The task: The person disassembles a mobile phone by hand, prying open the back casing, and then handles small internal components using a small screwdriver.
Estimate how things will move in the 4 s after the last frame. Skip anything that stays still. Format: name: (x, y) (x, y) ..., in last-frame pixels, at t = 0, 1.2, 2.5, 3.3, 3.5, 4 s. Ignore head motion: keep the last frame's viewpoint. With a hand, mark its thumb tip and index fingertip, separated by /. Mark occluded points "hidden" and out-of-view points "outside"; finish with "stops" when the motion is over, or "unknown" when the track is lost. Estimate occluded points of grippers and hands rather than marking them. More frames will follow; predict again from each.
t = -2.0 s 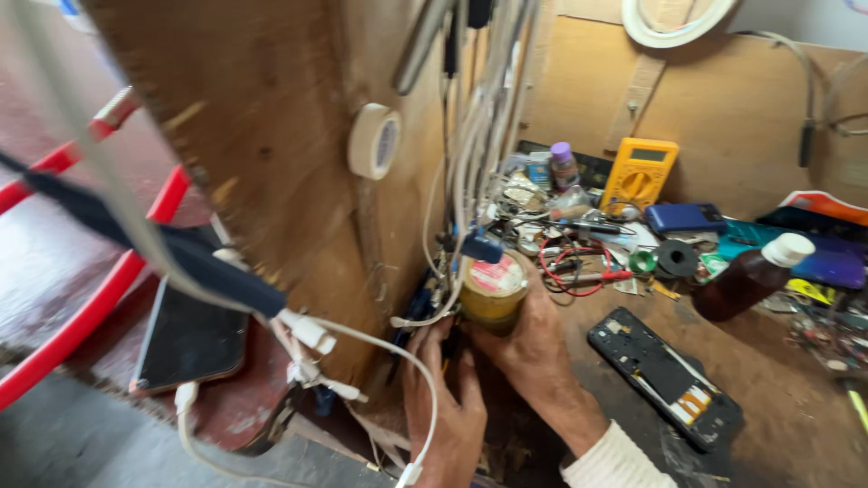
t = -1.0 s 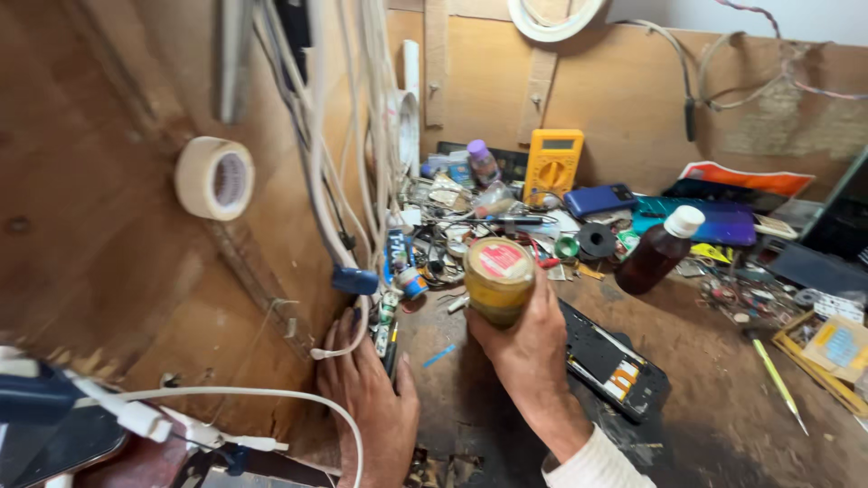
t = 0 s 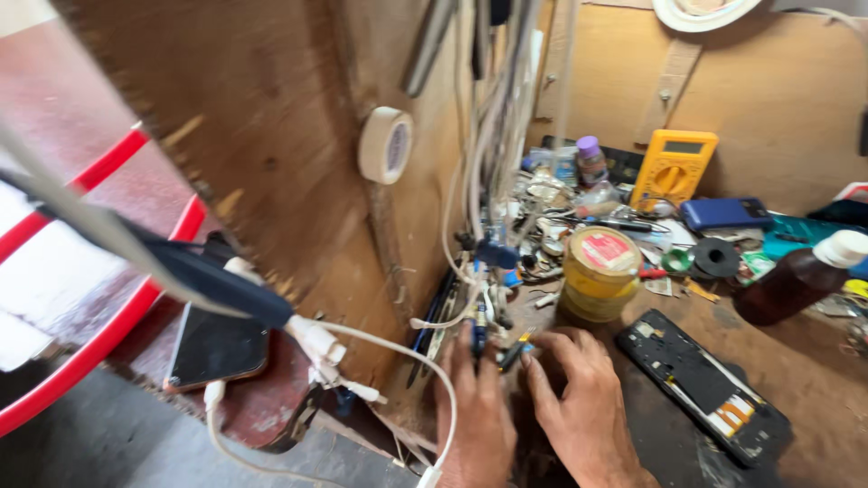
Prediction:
black and yellow screwdriver: (513, 354) (503, 380) hidden (513, 347) (511, 356) (506, 382)
green and white toothbrush: hidden (467, 342) (509, 312) stops
bunch of blue-handled screwdrivers: (475, 329) (485, 351) (486, 337) (473, 321) (468, 315) (461, 337)
left hand: (499, 385)/(488, 338) (495, 366)/(435, 322) (496, 371)/(467, 341) (490, 358)/(494, 324) (488, 359)/(481, 325) (444, 339)/(443, 314)
right hand: (531, 361)/(537, 338) (521, 369)/(526, 341) (515, 376)/(511, 337) (508, 397)/(500, 347) (510, 401)/(504, 365) (535, 397)/(536, 374)

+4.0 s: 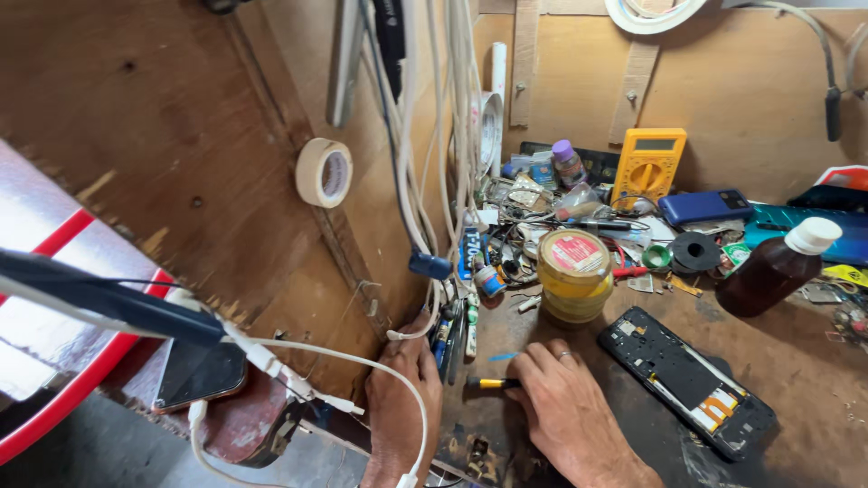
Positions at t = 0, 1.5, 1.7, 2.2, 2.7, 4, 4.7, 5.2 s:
black and yellow screwdriver: (496, 384) (526, 384) (527, 384) (522, 359) (525, 349) (479, 336) (450, 351) (476, 322)
green and white toothbrush: (472, 325) (505, 360) (507, 359) (508, 339) (502, 330) (467, 326) (437, 328) (460, 323)
bunch of blue-handled screwdrivers: (445, 342) (472, 327) (476, 332) (476, 325) (427, 331) (447, 326) (428, 312) (433, 310)
left hand: (425, 345)/(423, 320) (464, 374)/(449, 340) (474, 380)/(453, 349) (487, 346)/(469, 356) (434, 339)/(407, 311) (427, 343)/(408, 300) (428, 358)/(406, 305) (453, 377)/(434, 316)
right hand: (517, 396)/(516, 374) (521, 394)/(541, 394) (522, 393)/(543, 399) (515, 362)/(525, 380) (513, 352)/(516, 361) (489, 342)/(491, 321) (465, 359)/(465, 327) (498, 347)/(498, 309)

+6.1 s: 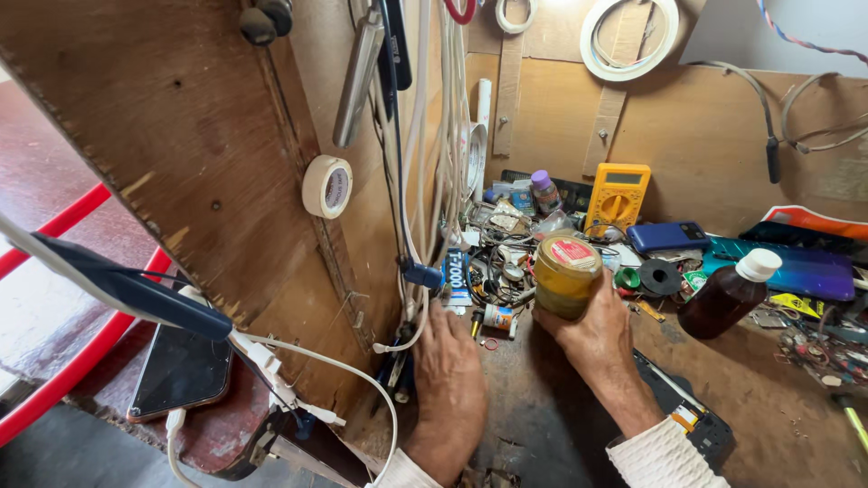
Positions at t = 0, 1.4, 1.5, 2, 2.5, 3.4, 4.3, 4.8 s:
stacked yellow jars with red-label lid: (567, 274) outside outside outside outside outside (861, 304) (861, 304)
small glue bottle with orange and blue label: (499, 319) (499, 319) (499, 319) (499, 319) (499, 319) (499, 319) (488, 320) (522, 328)
left hand: (461, 337)/(444, 301) (520, 367)/(508, 319) (522, 367)/(510, 319) (524, 369)/(512, 321) (524, 371)/(513, 320) (519, 365)/(504, 318) (454, 336)/(444, 304) (450, 323)/(442, 288)
right hand: (538, 309)/(581, 264) outside outside (866, 343)/outside (858, 337)/outside (843, 341)/outside (493, 341)/(484, 293) (512, 339)/(514, 307)

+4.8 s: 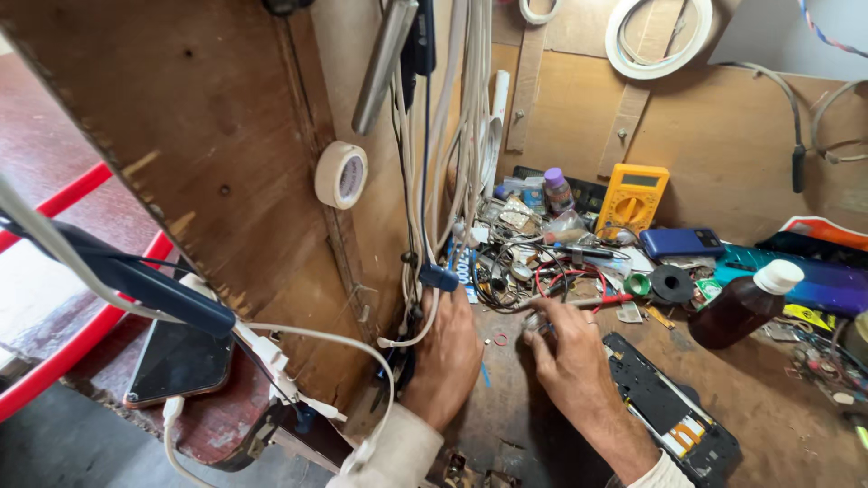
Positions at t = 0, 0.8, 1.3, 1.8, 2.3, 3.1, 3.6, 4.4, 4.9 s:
black and yellow screwdriver: (513, 346) (513, 346) (513, 346) (513, 346) (513, 346) (513, 346) (513, 346) (513, 346) (485, 351)
blue T-7000 glue tube: (464, 270) (467, 257) (481, 250) (493, 249) (464, 260) stops
curled silver tape strip: hidden hidden hidden (526, 204) (526, 204) (526, 204) (520, 196) (508, 190) (509, 189)
left hand: (464, 318)/(457, 281) (475, 309)/(491, 275) (506, 320)/(499, 277) (516, 327)/(507, 280) (469, 310)/(446, 270) (518, 307)/(522, 294) (503, 265)/(506, 273) (489, 265)/(492, 260) (475, 424)/(493, 360)
right hand: (528, 337)/(531, 305) (526, 349)/(533, 312) (529, 356)/(535, 312) (531, 352)/(535, 311) (525, 349)/(537, 312) (532, 355)/(541, 314) (531, 351)/(548, 313) (517, 346)/(535, 301) (520, 355)/(529, 316)

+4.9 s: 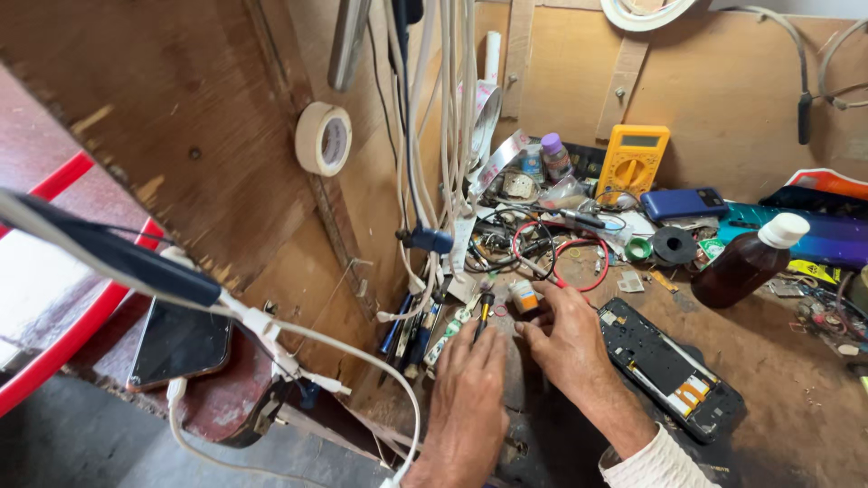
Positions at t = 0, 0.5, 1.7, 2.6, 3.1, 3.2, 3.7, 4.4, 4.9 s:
black and yellow screwdriver: (481, 317) hidden hidden (503, 331) stops
left hand: (481, 395)/(497, 331) (469, 381)/(475, 325) outside outside outside outside outside outside outside
right hand: (525, 327)/(533, 287) (516, 343)/(517, 290) outside outside outside outside outside outside outside

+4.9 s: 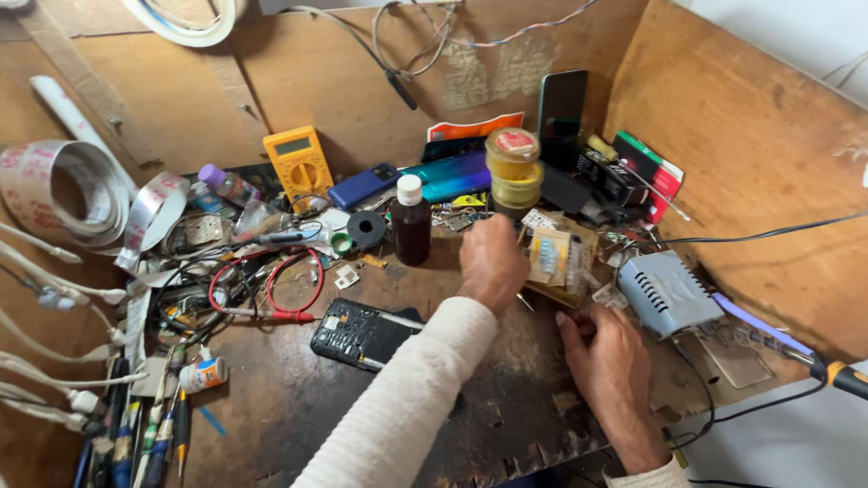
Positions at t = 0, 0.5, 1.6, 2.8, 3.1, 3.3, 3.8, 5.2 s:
yellow tray of small parts: (556, 263) (519, 274) (484, 320) (542, 298) stops
thin yellow-green pry tool: hidden hidden (533, 256) (575, 234) hidden hidden hidden hidden
left hand: (514, 249)/(509, 243) (461, 277)/(455, 272) (431, 332)/(426, 329) (500, 311)/(494, 309) (497, 316)/(490, 309) stops
right hand: (562, 319)/(579, 326) (565, 314)/(579, 315) (561, 296)/(559, 287) (577, 253)/(576, 252) (545, 218)/(533, 208) (559, 229)/(543, 224) (565, 221)/(546, 213) (550, 219)/(537, 214)

